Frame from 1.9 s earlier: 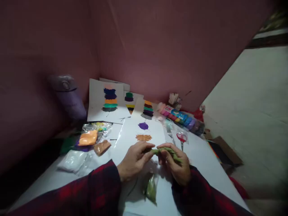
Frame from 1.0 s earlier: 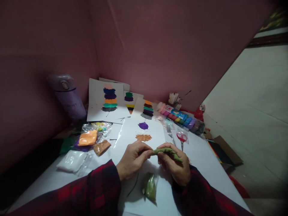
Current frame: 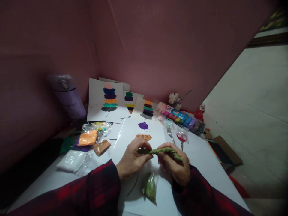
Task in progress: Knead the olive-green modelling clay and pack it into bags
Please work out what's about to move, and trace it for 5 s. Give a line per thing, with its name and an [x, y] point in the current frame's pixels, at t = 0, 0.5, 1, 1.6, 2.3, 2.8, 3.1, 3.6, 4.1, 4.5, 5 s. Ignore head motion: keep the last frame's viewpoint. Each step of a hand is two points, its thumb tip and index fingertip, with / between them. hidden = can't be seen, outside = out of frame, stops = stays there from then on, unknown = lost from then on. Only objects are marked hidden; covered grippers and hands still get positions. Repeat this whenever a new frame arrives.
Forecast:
olive-green modelling clay piece: [166, 150] [164, 150] [166, 150] [166, 150] [165, 149] [166, 148] [167, 148] [166, 145] [169, 145] stops
left hand: [152, 154]/[150, 152] [154, 155]/[152, 150] [154, 154]/[152, 154] [153, 151]/[153, 153] [153, 151]/[155, 150] [153, 154]/[153, 152] [154, 153]/[154, 156] [152, 152]/[152, 152] [155, 150]/[155, 159] [154, 154]/[153, 155] [154, 150]/[153, 149]
right hand: [159, 150]/[159, 151] [157, 152]/[159, 150] [160, 152]/[159, 151] [158, 155]/[158, 149] [160, 152]/[160, 150] [160, 151]/[160, 150] [161, 151]/[161, 149] [161, 150]/[159, 144] [159, 151]/[158, 146] stops

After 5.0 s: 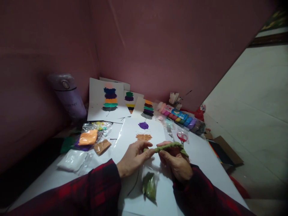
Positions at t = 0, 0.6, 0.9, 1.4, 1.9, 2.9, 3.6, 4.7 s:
left hand: [154, 150]/[153, 149] [154, 153]/[152, 148] [152, 149]/[151, 156] [154, 155]/[152, 149] [152, 149]/[150, 160] [154, 156]/[153, 151] [150, 144]/[148, 158] [153, 153]/[151, 151]

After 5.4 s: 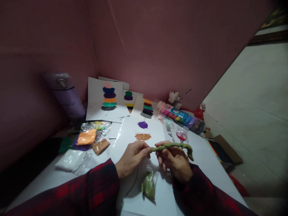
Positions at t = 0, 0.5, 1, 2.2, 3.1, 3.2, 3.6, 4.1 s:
olive-green modelling clay piece: [171, 145] [172, 149] [173, 151] [173, 152] [172, 153] [172, 153] [172, 154] [171, 157]
left hand: [152, 148]/[149, 156] [153, 152]/[150, 156] [154, 155]/[151, 153] [155, 153]/[152, 151] [153, 156]/[151, 156] stops
right hand: [163, 150]/[156, 147] [156, 151]/[156, 151] [156, 151]/[158, 154] [156, 151]/[158, 155] [154, 154]/[156, 156] [154, 154]/[156, 157] [153, 154]/[156, 156] [152, 156]/[154, 159]

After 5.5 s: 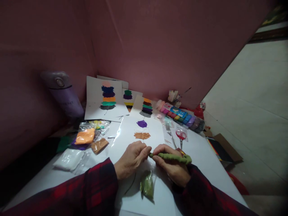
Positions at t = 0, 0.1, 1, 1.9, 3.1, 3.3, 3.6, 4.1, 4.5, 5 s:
olive-green modelling clay piece: [173, 158] [173, 158] [177, 172] [174, 154] [162, 151] [162, 150] [159, 142] [157, 143] [160, 149] [155, 150]
left hand: [151, 146]/[143, 161] [151, 146]/[143, 162] [156, 158]/[150, 164] [153, 156]/[151, 156] [154, 160]/[155, 149] [154, 159]/[156, 150] [151, 148]/[152, 146] [150, 148]/[149, 149] [152, 150]/[154, 151] [152, 155]/[156, 146]
right hand: [152, 156]/[155, 157] [152, 157]/[154, 158] [153, 163]/[151, 157] [155, 157]/[157, 148] [154, 156]/[157, 153] [155, 156]/[158, 154] [160, 151]/[158, 146] [163, 149]/[165, 137] [161, 151]/[159, 149] [154, 156]/[155, 156]

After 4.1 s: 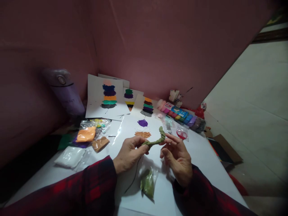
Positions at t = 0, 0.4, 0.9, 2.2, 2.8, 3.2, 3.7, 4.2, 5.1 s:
olive-green modelling clay piece: [158, 142] [160, 148] [156, 149] [156, 150] [156, 148] [154, 152] [154, 151] [153, 149] [151, 149]
left hand: [151, 147]/[149, 148] [152, 149]/[154, 150] [152, 154]/[157, 145] [152, 154]/[154, 153] [155, 155]/[157, 149] [158, 159]/[157, 149] [156, 156]/[158, 146] [156, 154]/[156, 145] [155, 148]/[156, 150]
right hand: [164, 148]/[166, 136] [161, 150]/[159, 148] [155, 155]/[155, 155] [161, 150]/[158, 153] [159, 149]/[159, 149] [157, 156]/[157, 159] [156, 155]/[157, 150] [156, 153]/[156, 151] [157, 156]/[157, 153]

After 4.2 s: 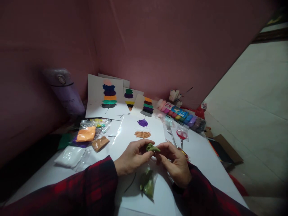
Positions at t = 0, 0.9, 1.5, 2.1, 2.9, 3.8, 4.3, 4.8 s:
left hand: [156, 154]/[156, 145] [155, 148]/[156, 150] [158, 152]/[154, 152] [159, 154]/[153, 155] [156, 148]/[155, 154] [153, 150]/[153, 146] [155, 153]/[155, 149] [155, 154]/[156, 152]

